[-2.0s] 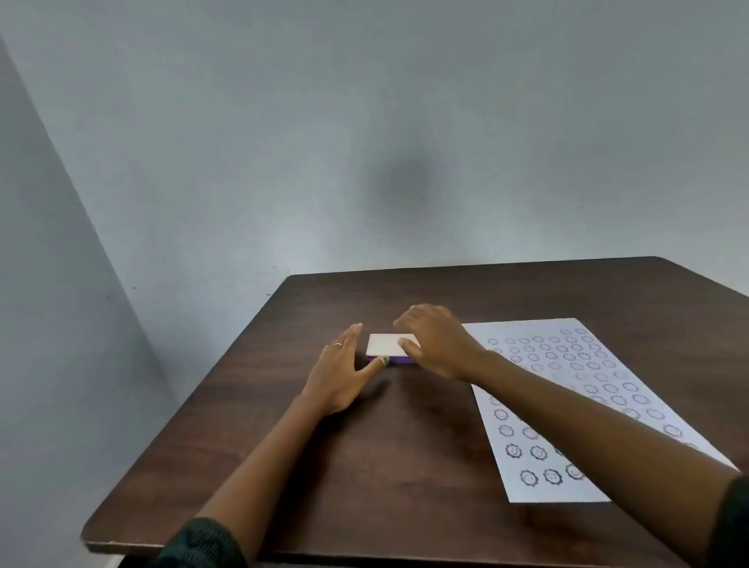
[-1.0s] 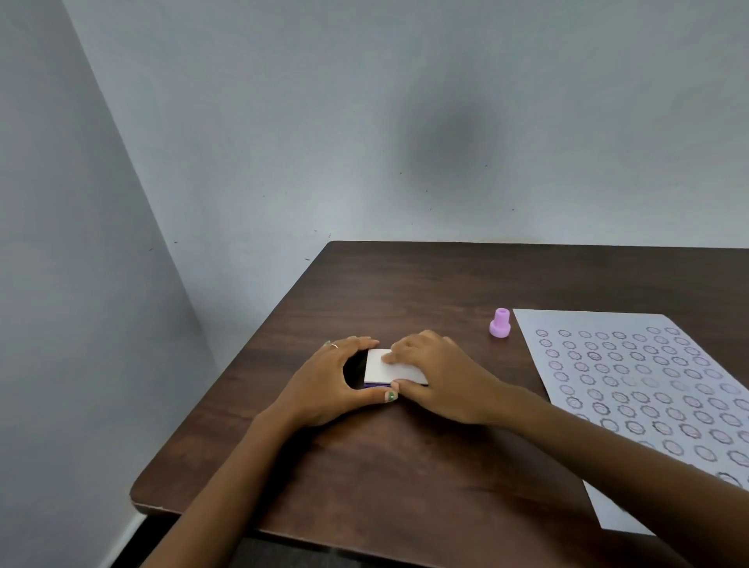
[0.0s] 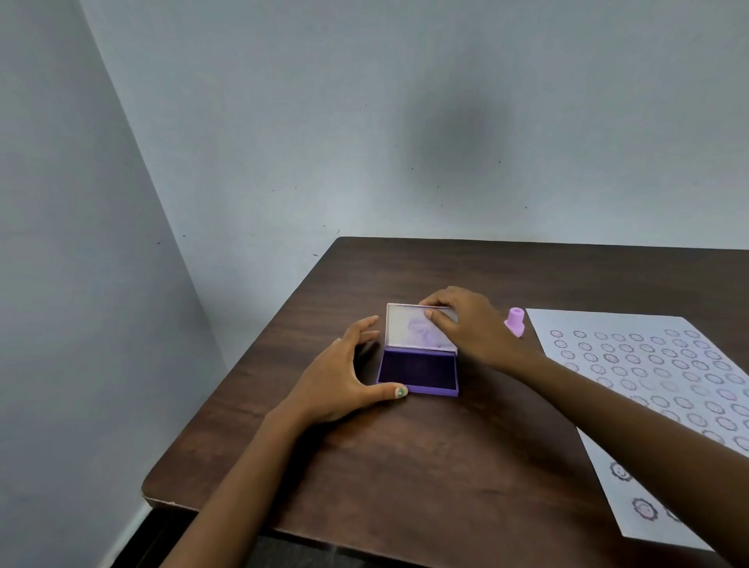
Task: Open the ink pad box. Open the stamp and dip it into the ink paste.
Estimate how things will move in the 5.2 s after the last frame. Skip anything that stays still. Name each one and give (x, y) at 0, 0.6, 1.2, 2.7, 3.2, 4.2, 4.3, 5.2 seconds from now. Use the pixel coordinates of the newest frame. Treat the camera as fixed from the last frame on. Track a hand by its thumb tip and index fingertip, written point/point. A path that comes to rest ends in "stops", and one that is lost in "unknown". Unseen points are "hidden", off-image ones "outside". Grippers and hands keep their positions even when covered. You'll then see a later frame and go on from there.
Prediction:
small pink stamp: (515, 321) (515, 321) (515, 321) (552, 313) (553, 312) (645, 285) (653, 287) (541, 300)
round stamp cap with yellow smiley: hidden hidden hidden (534, 316) (529, 314) (497, 357) stops
white paper sheet with smiley prints: (661, 399) (661, 399) (661, 399) (661, 399) (661, 399) (672, 408) (668, 415) (647, 447)
left hand: (408, 389)/(379, 315) (405, 388)/(392, 342) (404, 389)/(393, 341) (553, 325)/(548, 303) (551, 320)/(547, 300) (673, 406)/(620, 339) (672, 420)/(617, 351) (539, 399)/(513, 327)
right hand: (427, 306)/(420, 302) (419, 320)/(415, 317) (510, 308)/(510, 298) (572, 305)/(560, 304) (563, 311)/(567, 295) (664, 275)/(671, 269) (673, 277)/(681, 271) (541, 301)/(550, 283)

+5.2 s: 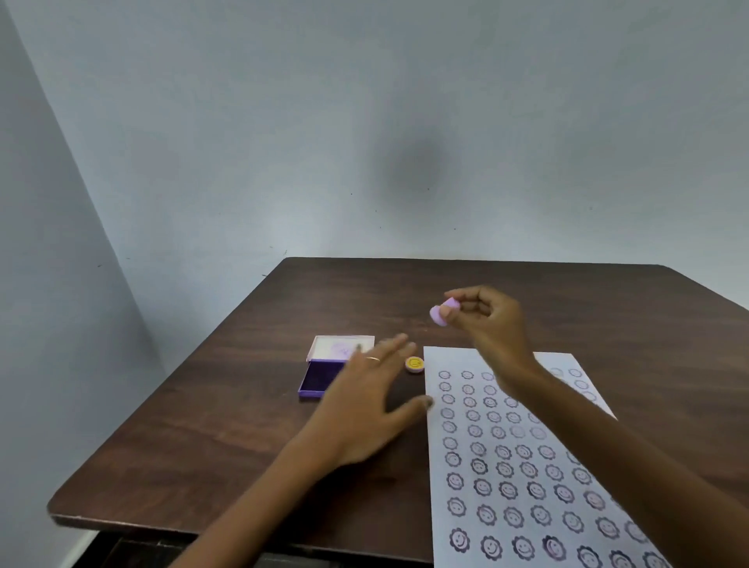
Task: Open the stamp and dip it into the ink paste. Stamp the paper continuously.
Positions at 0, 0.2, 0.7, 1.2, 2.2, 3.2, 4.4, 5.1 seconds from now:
small pink stamp: (445, 310) (381, 348) (315, 370) (315, 376) (314, 377) (311, 378) (429, 314) (554, 308)
left hand: (432, 396)/(416, 334) (336, 382)/(301, 323) (317, 392)/(292, 350) (318, 394)/(293, 351) (318, 394)/(292, 351) (318, 392)/(294, 349) (313, 384)/(294, 350) (534, 371)/(509, 326)
right hand: (437, 310)/(446, 295) (379, 348)/(374, 330) (311, 375)/(305, 361) (310, 383)/(308, 369) (307, 381)/(305, 369) (312, 374)/(313, 369) (443, 322)/(420, 308) (574, 311)/(551, 292)

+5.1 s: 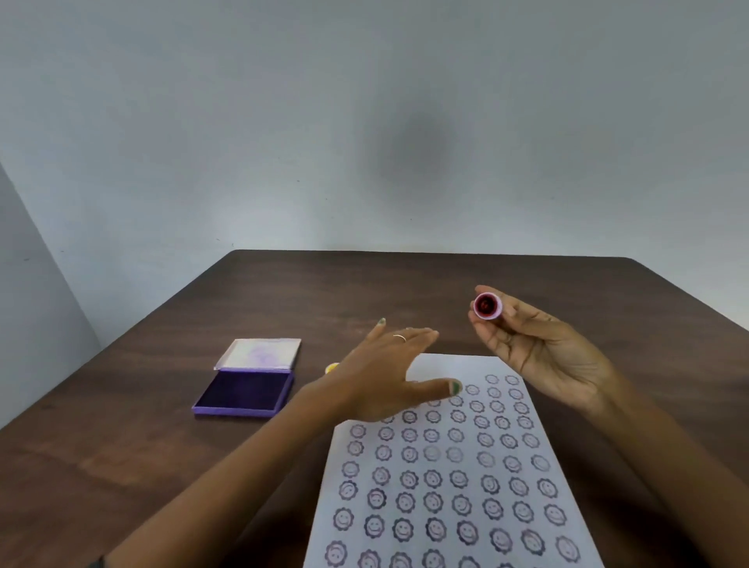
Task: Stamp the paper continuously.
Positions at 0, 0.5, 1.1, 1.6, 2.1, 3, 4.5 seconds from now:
small pink stamp: (488, 307) (477, 343) (473, 365) (472, 366) (471, 368) (471, 371) (505, 324)
left hand: (453, 381)/(438, 327) (462, 416)/(444, 345) (459, 422)/(441, 353) stops
right hand: (500, 312)/(476, 290) (475, 344)/(477, 321) (465, 365)/(463, 346) (465, 369)/(463, 349) (463, 373)/(463, 354) (462, 377)/(461, 361) (500, 322)/(510, 312)

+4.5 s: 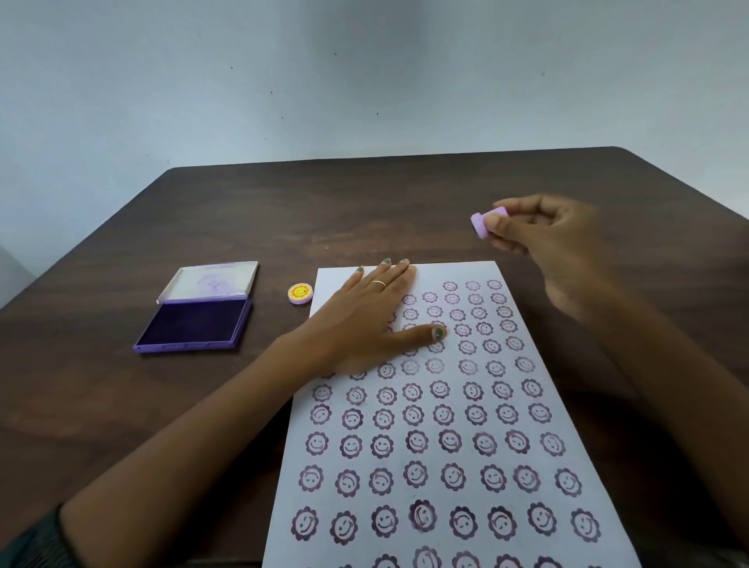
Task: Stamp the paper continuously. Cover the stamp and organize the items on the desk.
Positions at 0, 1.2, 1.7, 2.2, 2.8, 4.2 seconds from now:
small pink stamp: (488, 221) (481, 227) (431, 247) (431, 246) (430, 254) (314, 249)
round stamp cap with yellow smiley: (301, 293) hidden (402, 249) (410, 247) (412, 255) hidden
left hand: (437, 332)/(416, 264) (306, 306)/(319, 288) (408, 252)/(404, 211) (411, 247)/(406, 220) (417, 257)/(407, 233) (194, 346)/(156, 266)
right hand: (483, 219)/(494, 208) (481, 224)/(489, 211) (445, 246)/(431, 232) (439, 252)/(430, 235) (435, 259)/(428, 241) (316, 248)/(320, 229)

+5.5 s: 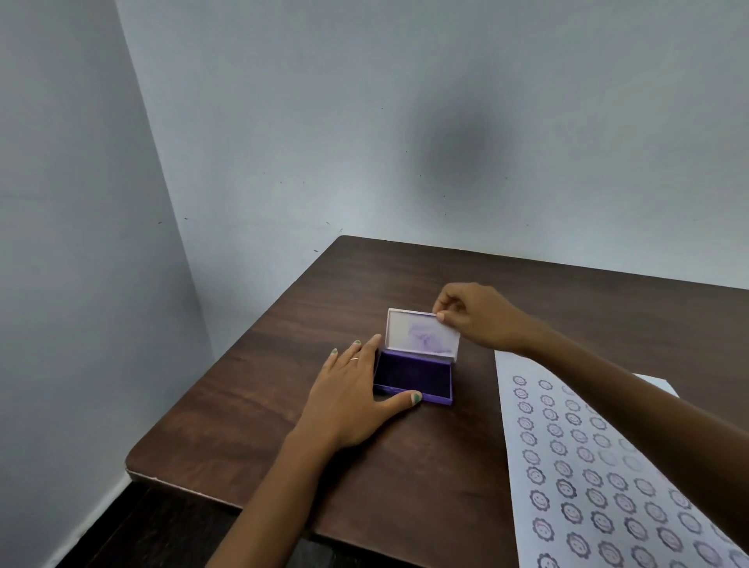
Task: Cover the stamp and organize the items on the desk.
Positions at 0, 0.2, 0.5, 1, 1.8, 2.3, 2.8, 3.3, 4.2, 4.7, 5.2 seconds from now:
purple ink pad box with white hinged lid: (417, 365) (414, 365) (411, 376) (412, 377) (444, 338) stops
white paper sheet with smiley prints: (614, 458) (614, 458) (614, 458) (614, 458) (614, 458) (614, 458) (614, 458) (614, 458) (652, 448) (625, 435) (618, 430)
left hand: (420, 390)/(380, 327) (419, 391)/(375, 320) (417, 389)/(385, 335) (415, 391)/(387, 341) (417, 385)/(430, 348) (434, 354)/(440, 322) (445, 353)/(446, 316) (448, 354)/(448, 315) (450, 356)/(448, 316) stops
right hand: (435, 312)/(433, 314) (431, 318)/(427, 320) (428, 361)/(423, 359) (423, 400)/(419, 353) (481, 395)/(473, 381) (524, 365)/(538, 342) (550, 357)/(561, 334) (518, 324)/(521, 321) (563, 391)/(561, 352) (534, 370)/(543, 337) (530, 368)/(540, 337)

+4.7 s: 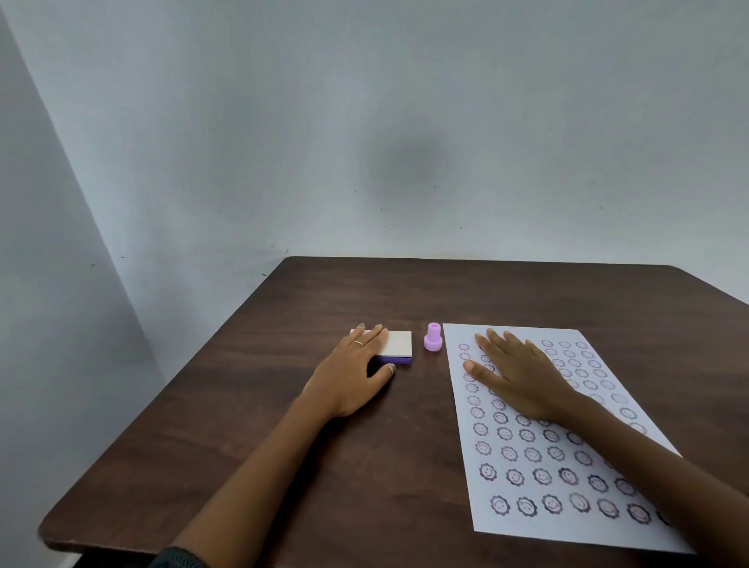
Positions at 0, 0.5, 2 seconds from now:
white paper sheet with smiley prints: (548, 412) (543, 409) (543, 395)

